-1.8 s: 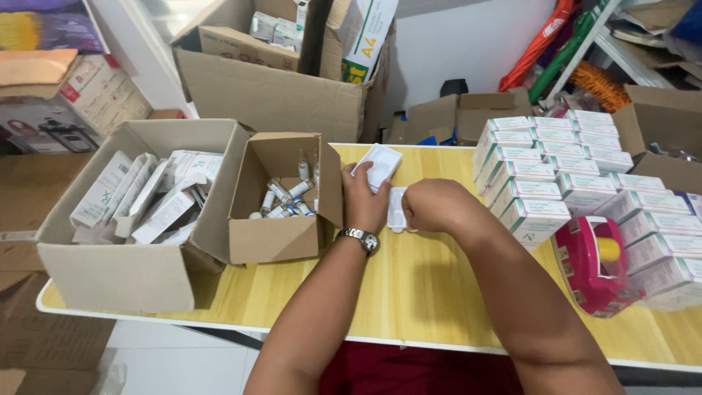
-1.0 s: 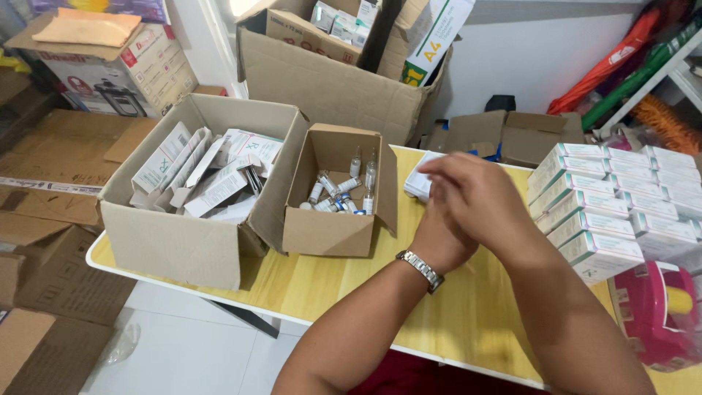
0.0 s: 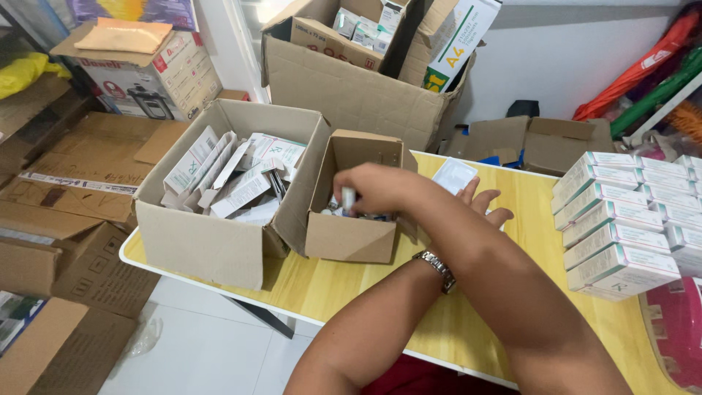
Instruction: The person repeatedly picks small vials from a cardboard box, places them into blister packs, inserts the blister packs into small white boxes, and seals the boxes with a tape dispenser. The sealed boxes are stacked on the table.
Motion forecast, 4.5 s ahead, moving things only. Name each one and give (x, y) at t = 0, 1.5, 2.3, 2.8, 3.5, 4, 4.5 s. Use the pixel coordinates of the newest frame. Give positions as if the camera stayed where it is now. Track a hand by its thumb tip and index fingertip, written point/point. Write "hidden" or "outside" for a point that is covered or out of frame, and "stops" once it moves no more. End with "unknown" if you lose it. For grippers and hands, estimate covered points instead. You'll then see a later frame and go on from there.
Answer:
white plastic blister tray: hidden (494, 244) (500, 245) (508, 223) (507, 236) (507, 245) (504, 251)
small blue-capped glass vial: (348, 200) (491, 245) (498, 247) hidden hidden (505, 260) (505, 260)
clear glass ampoule with white label: hidden hidden hidden hidden (364, 142) (520, 238) (494, 249)
left hand: (502, 239)/(507, 216) (476, 232)/(475, 217) (480, 226)/(482, 220) (489, 231)/(493, 218) (491, 234)/(495, 208) (493, 231)/(486, 219) (492, 235)/(488, 221)
right hand: (356, 216)/(340, 201) (497, 250)/(499, 233) (496, 210)/(493, 203) (368, 186)/(351, 179) (373, 155)/(358, 117) (523, 230)/(525, 210) (497, 243)/(504, 218)

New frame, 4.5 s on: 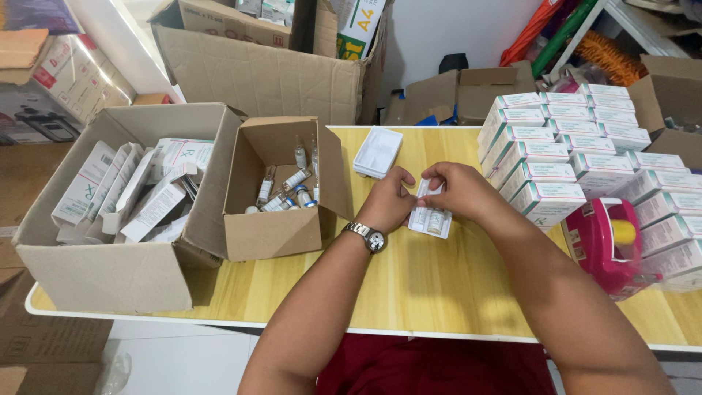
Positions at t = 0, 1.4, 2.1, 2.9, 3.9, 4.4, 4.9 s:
white plastic blister tray: (431, 211) hidden (430, 212) (430, 212) (438, 199) (445, 196) hidden
small blue-capped glass vial: (435, 221) (435, 221) (435, 221) (435, 221) (437, 207) (452, 202) hidden
white Rx medicine carton: hidden hidden (73, 183) (460, 141) (387, 159) (389, 160) (406, 162)
left hand: (416, 198)/(410, 185) (417, 194)/(411, 181) (410, 198)/(400, 186) (391, 152)/(407, 151) (400, 159)/(366, 132) (379, 158)/(392, 139) (388, 156)/(410, 146)
right hand: (423, 205)/(427, 178) (206, 173)/(217, 163) (132, 184)/(113, 188) (473, 159)/(495, 165) (422, 230)/(459, 165) (429, 208)/(450, 161) (422, 207)/(431, 189)

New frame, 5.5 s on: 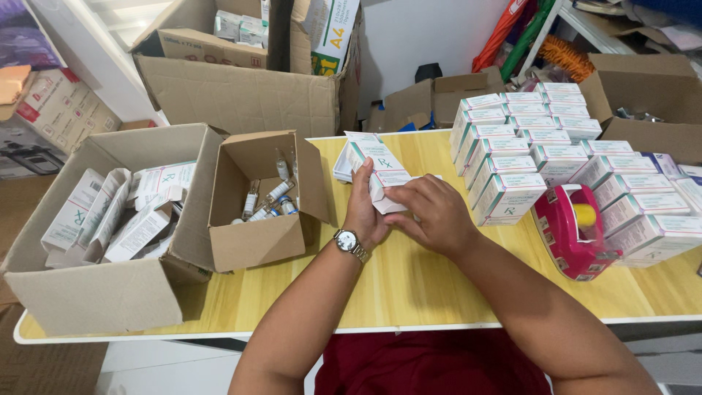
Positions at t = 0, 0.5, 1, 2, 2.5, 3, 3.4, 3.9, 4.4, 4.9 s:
white plastic blister tray: hidden hidden (436, 201) (417, 203) (422, 201) stops
white Rx medicine carton: (382, 170) (386, 166) (392, 166) (394, 179) (389, 185) hidden hidden hidden hidden (374, 212)
folded white paper leaflet: hidden hidden hidden hidden hidden hidden (121, 242) (77, 196) (171, 152) (390, 159)
left hand: (365, 161)/(384, 155) (369, 165)/(379, 152) (385, 172)/(386, 150) (393, 220)/(374, 155) (387, 191)/(373, 160) (396, 212)/(388, 179) (391, 211)/(387, 187) (398, 215)/(396, 185) (398, 202)/(398, 179) (360, 161)/(369, 156)
right hand: (388, 222)/(389, 194) (398, 212)/(408, 200) (399, 212)/(418, 187) (418, 200)/(422, 169) (268, 190)/(262, 180) (146, 255)/(122, 258) (155, 246)/(108, 226) (104, 215)/(52, 175) (182, 167)/(174, 132) (399, 161)/(410, 142)

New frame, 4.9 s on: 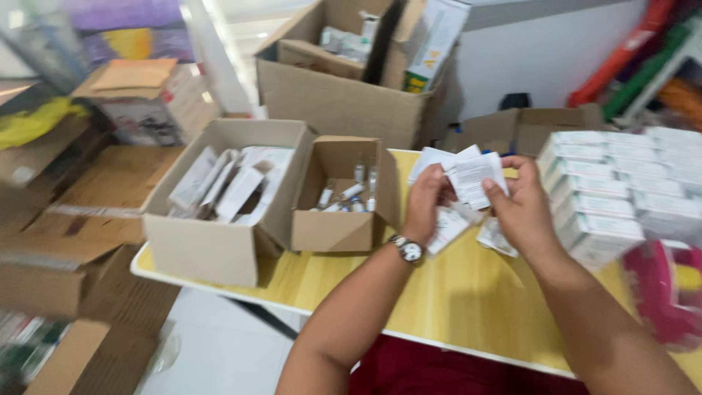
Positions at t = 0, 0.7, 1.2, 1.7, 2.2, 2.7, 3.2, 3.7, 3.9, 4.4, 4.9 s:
white plastic blister tray: (496, 237) (496, 237) (500, 243) (539, 197) (518, 200) (519, 191) hidden hidden hidden hidden hidden
white Rx medicine carton: (448, 227) (470, 221) (477, 215) (484, 205) (490, 201) (492, 206) (486, 199) (494, 207) (496, 210) (498, 213) (505, 212)
folded white paper leaflet: (475, 179) (516, 212) (503, 231) (531, 199) (513, 202) hidden hidden hidden hidden hidden hidden
left hand: (443, 176)/(453, 172) (481, 205)/(478, 195) (460, 241)/(471, 195) (456, 222)/(487, 172) (466, 205)/(489, 165) (488, 220)/(489, 168) (507, 216)/(460, 171) (488, 214)/(480, 189) (490, 216)/(475, 181) (494, 220)/(483, 178) (497, 220)/(491, 198)
right hand: (485, 182)/(499, 165) (524, 201)/(527, 183) (504, 238)/(520, 192) (523, 201)/(563, 179) (507, 200)/(533, 181) (500, 206)/(532, 172) (495, 204)/(520, 171) (512, 195)/(527, 186) (514, 194)/(526, 182) (508, 199)/(507, 192) (519, 235)/(524, 201)

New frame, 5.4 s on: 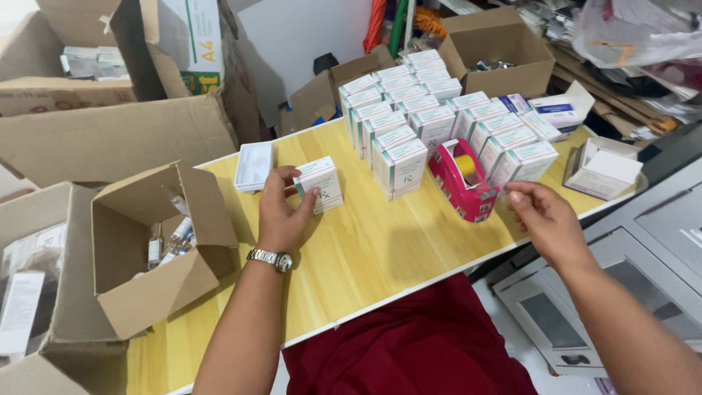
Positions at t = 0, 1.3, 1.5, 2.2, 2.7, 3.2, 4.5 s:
strip of clear tape: hidden (487, 182) (490, 183) (492, 195) (495, 203) (496, 207) (314, 180)
right hand: (514, 197)/(508, 192) (499, 181)/(497, 184) (501, 184)/(498, 184) (505, 193)/(526, 185) (506, 203)/(528, 196) (505, 213)/(527, 206) (315, 189)/(317, 170)

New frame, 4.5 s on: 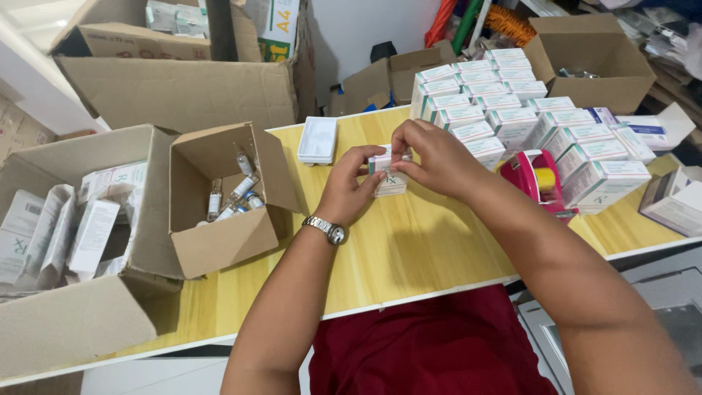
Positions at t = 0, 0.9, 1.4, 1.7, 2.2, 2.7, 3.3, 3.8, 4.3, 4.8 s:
white Rx medicine carton: (388, 173) (385, 168) (385, 172) (410, 174) (432, 173) (437, 157) stops
white plastic blister tray: (318, 139) (318, 139) (318, 139) (318, 139) (318, 139) (318, 139) (318, 139) (325, 134) (343, 109) (351, 164)
stack of white plastic blister trays: (317, 144) (317, 144) (317, 144) (317, 144) (317, 144) (317, 144) (317, 144) (317, 144) (369, 163) (383, 134)
left hand: (384, 176)/(383, 153) (380, 174)/(366, 144) (383, 182)/(364, 143) (397, 195)/(378, 145) (407, 207)/(407, 166) (384, 192)/(390, 167) (378, 197)/(371, 167) (355, 180)/(319, 157) (384, 183)/(357, 145) (319, 154)/(322, 150)
right hand: (393, 167)/(400, 148) (390, 161)/(389, 151) (390, 169)/(387, 157) (415, 170)/(395, 140) (435, 176)/(415, 142) (301, 159)/(285, 158) (248, 113)/(247, 113) (329, 154)/(331, 149) (339, 137)/(341, 127) (348, 185)/(351, 180)

